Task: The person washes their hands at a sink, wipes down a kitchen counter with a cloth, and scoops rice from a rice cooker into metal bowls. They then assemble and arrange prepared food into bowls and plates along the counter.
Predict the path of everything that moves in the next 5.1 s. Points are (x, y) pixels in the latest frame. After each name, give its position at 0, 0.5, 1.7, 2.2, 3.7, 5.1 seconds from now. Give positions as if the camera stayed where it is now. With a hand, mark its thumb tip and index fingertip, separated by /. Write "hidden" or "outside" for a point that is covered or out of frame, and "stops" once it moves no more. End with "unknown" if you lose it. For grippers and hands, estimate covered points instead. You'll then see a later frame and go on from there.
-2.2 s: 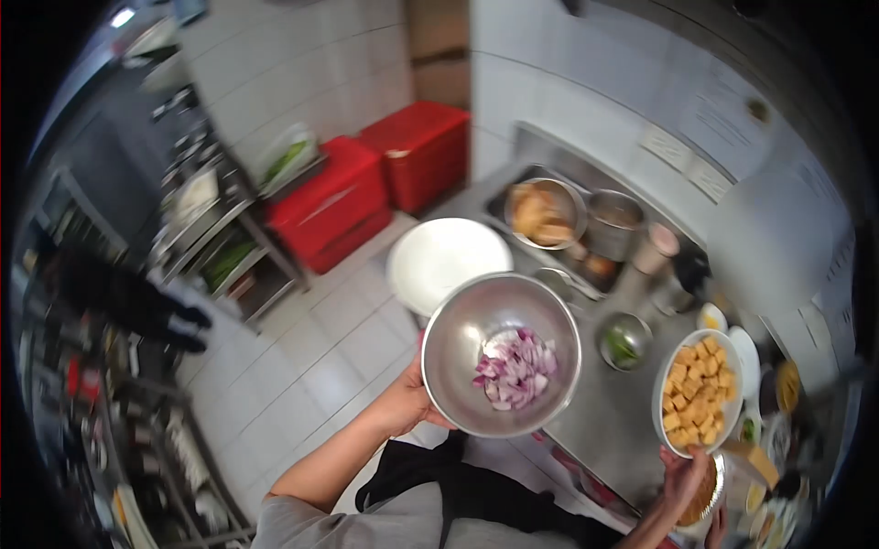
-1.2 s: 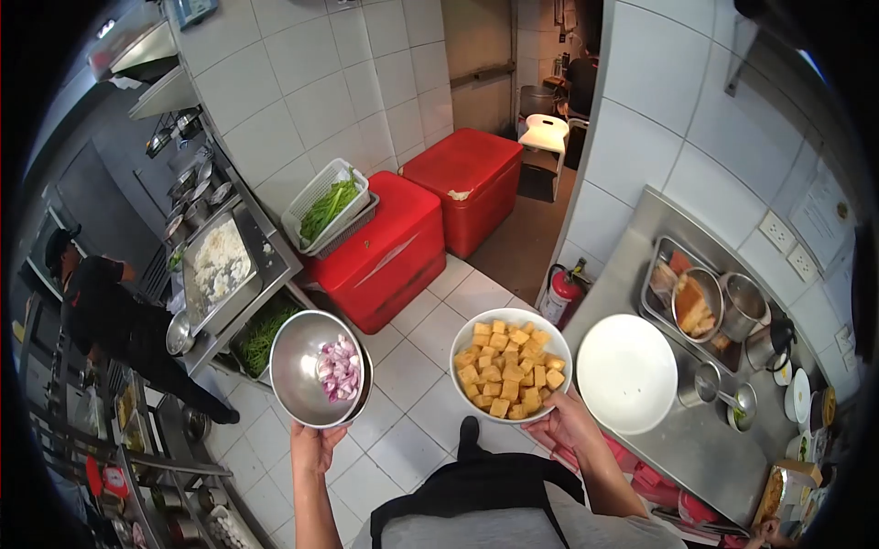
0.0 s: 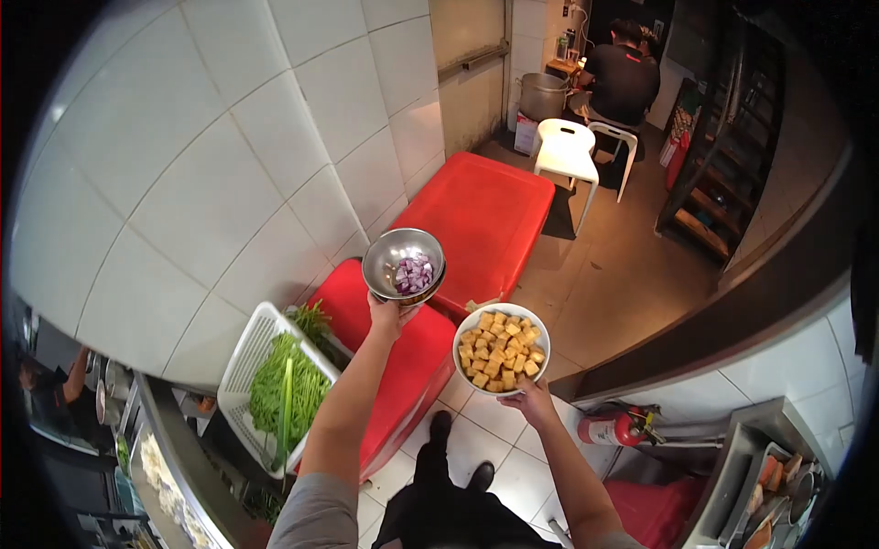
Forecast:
stacked steel bowls with chopped red onion: (404, 266) (411, 250) hidden hidden hidden hidden
white bowl of fried tofu cubes: (501, 349) (470, 262) (477, 266) stops
left hand: (399, 293)/(382, 284) (411, 262)/(393, 253) outside unknown
right hand: (520, 377)/(522, 367) (469, 287)/(473, 282) outside unknown

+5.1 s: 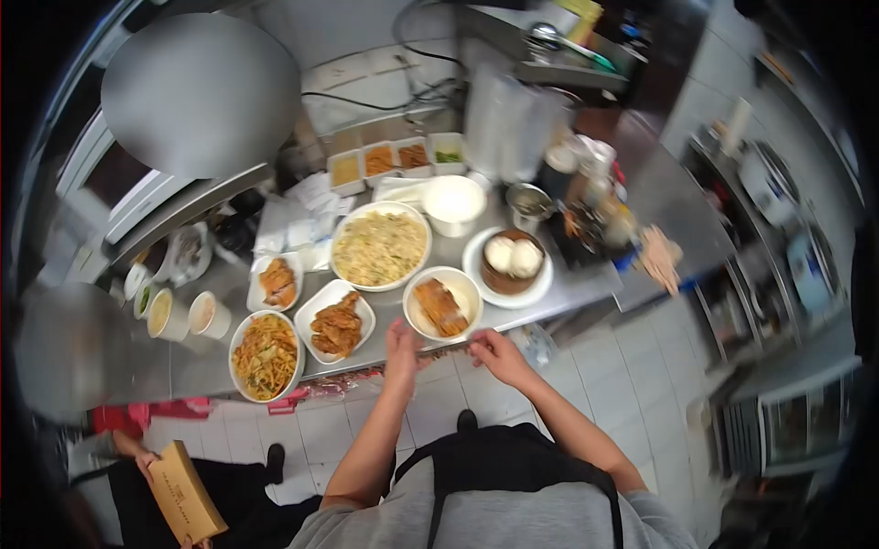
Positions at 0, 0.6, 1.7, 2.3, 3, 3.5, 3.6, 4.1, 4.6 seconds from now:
paper bowl of rice and crispy pork: (442, 305) (443, 295) (140, 454) (113, 443) (99, 401) (101, 375) stops
small bunch of green beans: hidden hidden hidden hidden hidden (89, 355) (93, 366) (101, 374) (100, 376)
left hand: (409, 327)/(400, 319) (417, 315)/(402, 303) (146, 477)/(145, 477) (114, 463)/(117, 463) (97, 415)/(100, 411) (99, 388)/(103, 386) stops
right hand: (474, 346)/(473, 342) (465, 291)/(457, 297) (148, 403)/(149, 394) (100, 381)/(101, 375) (111, 350)/(111, 346) (88, 353)/(90, 353) (91, 365)/(94, 365) (109, 347)/(110, 343) (92, 351)/(94, 349)

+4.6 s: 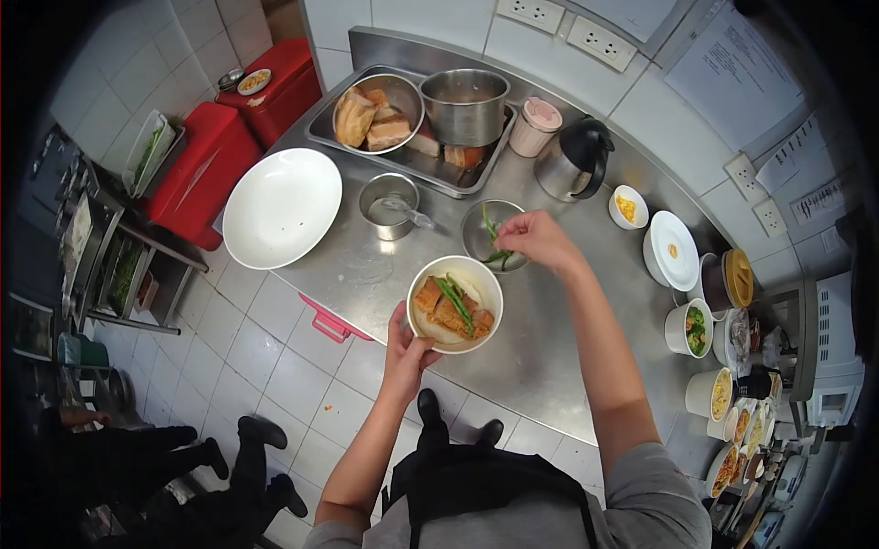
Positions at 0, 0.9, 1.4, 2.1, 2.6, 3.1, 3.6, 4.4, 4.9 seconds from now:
paper bowl of rice and crispy pork: (455, 305) (473, 318) (649, 454) (720, 523) (736, 520) (743, 487) (750, 473) stops
small bunch of green beans: (455, 303) (471, 314) (652, 453) (724, 524) (740, 522) (746, 488) (752, 473) hidden hidden
small bunch of green beans: (494, 242) (468, 353) (667, 453) (730, 527) (745, 523) (750, 486) hidden hidden hidden
empty white paper bowl: (766, 432) (766, 432) (766, 432) (766, 432) (766, 432) (766, 432) (777, 440) (703, 490) (618, 406)
left hand: (428, 341)/(406, 304) (444, 356)/(425, 307) (633, 471)/(643, 433) (721, 520)/(726, 503) (741, 518)/(742, 502) (743, 493)/(741, 480) (749, 482)/(747, 471) (732, 515)/(722, 505) (675, 461)/(643, 463)
right hand: (500, 243)/(504, 242) (561, 295)/(552, 282) (664, 496)/(668, 487) (727, 544)/(724, 527) (740, 535)/(736, 532) (767, 464)/(768, 462) (774, 453)/(774, 450) (761, 493)/(764, 492) (747, 438)/(744, 426)

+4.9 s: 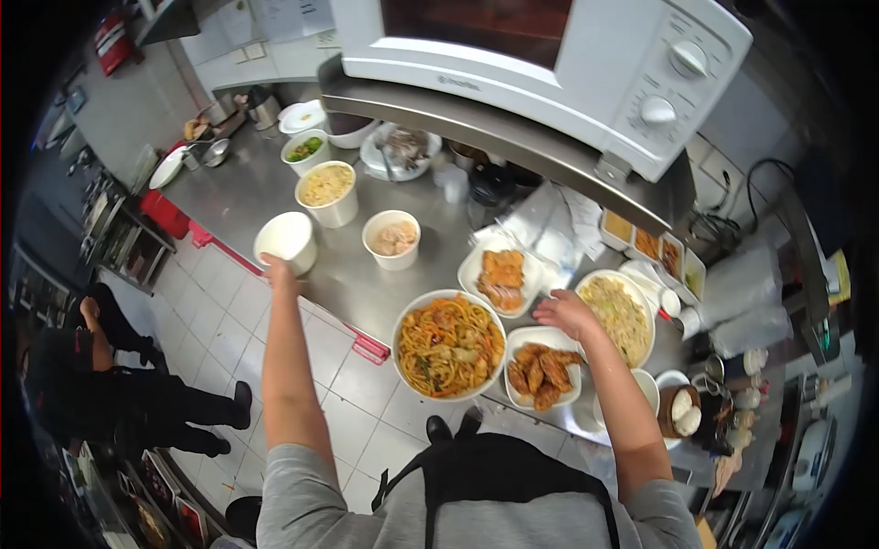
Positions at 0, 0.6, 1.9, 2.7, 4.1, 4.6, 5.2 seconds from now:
empty white paper bowl: (286, 243) (226, 189) stops
square white plate of sliced crispy pork: (501, 279) (520, 274) (268, 236) (256, 213) stops
left hand: (262, 252)/(269, 276) (281, 289)/(281, 296) (220, 211)/(209, 205) (234, 220)/(240, 203) (246, 227)/(254, 196) (247, 230)/(250, 196) (197, 340)/(187, 330)
right hand: (542, 301)/(550, 293) (554, 283)/(550, 267) (286, 242)/(295, 228) (261, 227)/(270, 200) (274, 225)/(275, 208) (263, 234)/(277, 202) (227, 224)/(235, 201)

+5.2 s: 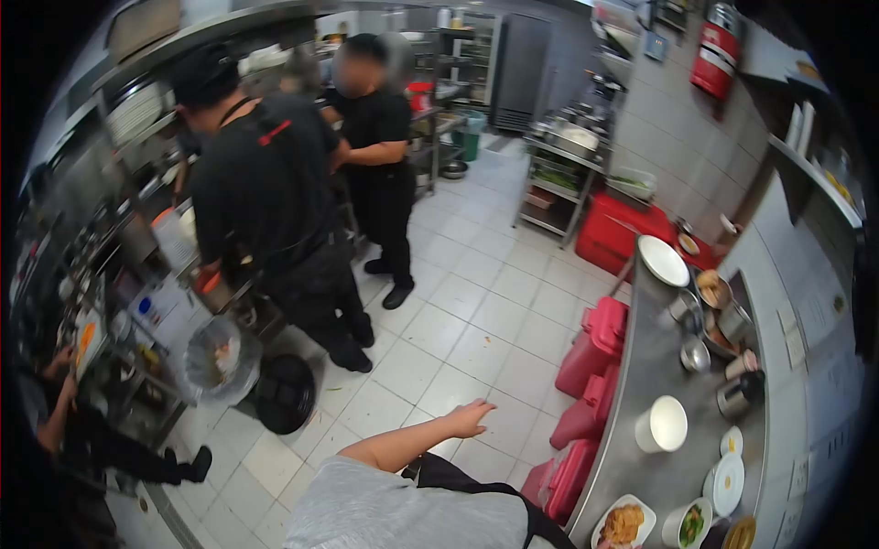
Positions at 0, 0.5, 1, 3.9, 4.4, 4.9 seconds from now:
square white plate of sliced crispy pork: (624, 524) (624, 524) (624, 524) hidden outside outside
left hand: (481, 432)/(493, 410) (371, 472)/(368, 468) (526, 450)/(538, 441) unknown
right hand: (623, 534)/(647, 540) (626, 528)/(650, 532) (617, 534)/(633, 529) unknown

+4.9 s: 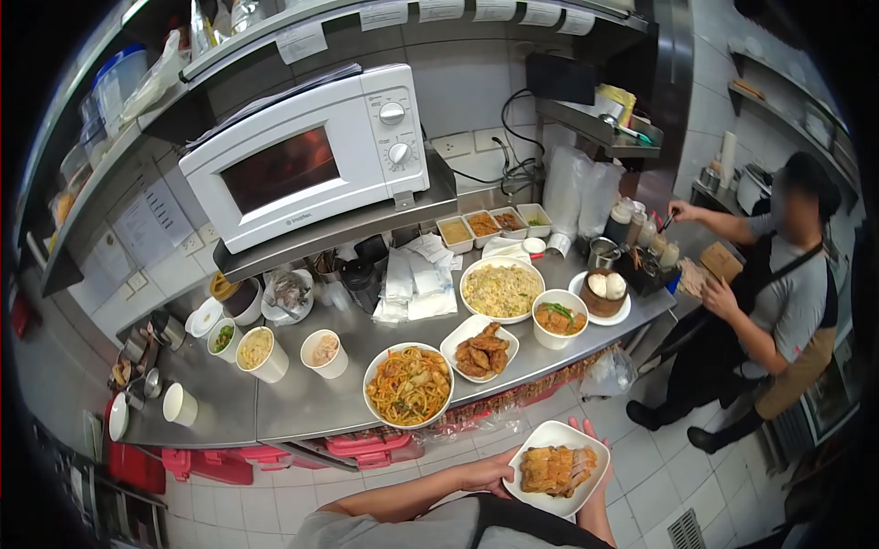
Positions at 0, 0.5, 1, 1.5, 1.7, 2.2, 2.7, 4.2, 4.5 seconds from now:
square white plate of sliced crispy pork: (556, 468) (623, 392) (559, 458) outside outside outside (401, 535) (700, 174) (689, 198)
wooden clothespin: hidden hidden hidden hidden hidden hidden (413, 479) (715, 206) (700, 227)
left hand: (513, 480)/(530, 448) (590, 424)/(590, 392) (562, 498)/(531, 480) outside outside outside outside/(389, 548) (611, 329)/(603, 306) (618, 291)/(595, 278)
right hand: (608, 439)/(583, 421) (646, 399)/(624, 394) (577, 396)/(569, 408) (439, 456)/(433, 449) (402, 449)/(400, 439) (402, 434)/(405, 433) (424, 480)/(425, 481) (703, 218)/(697, 217) (691, 222)/(685, 231)

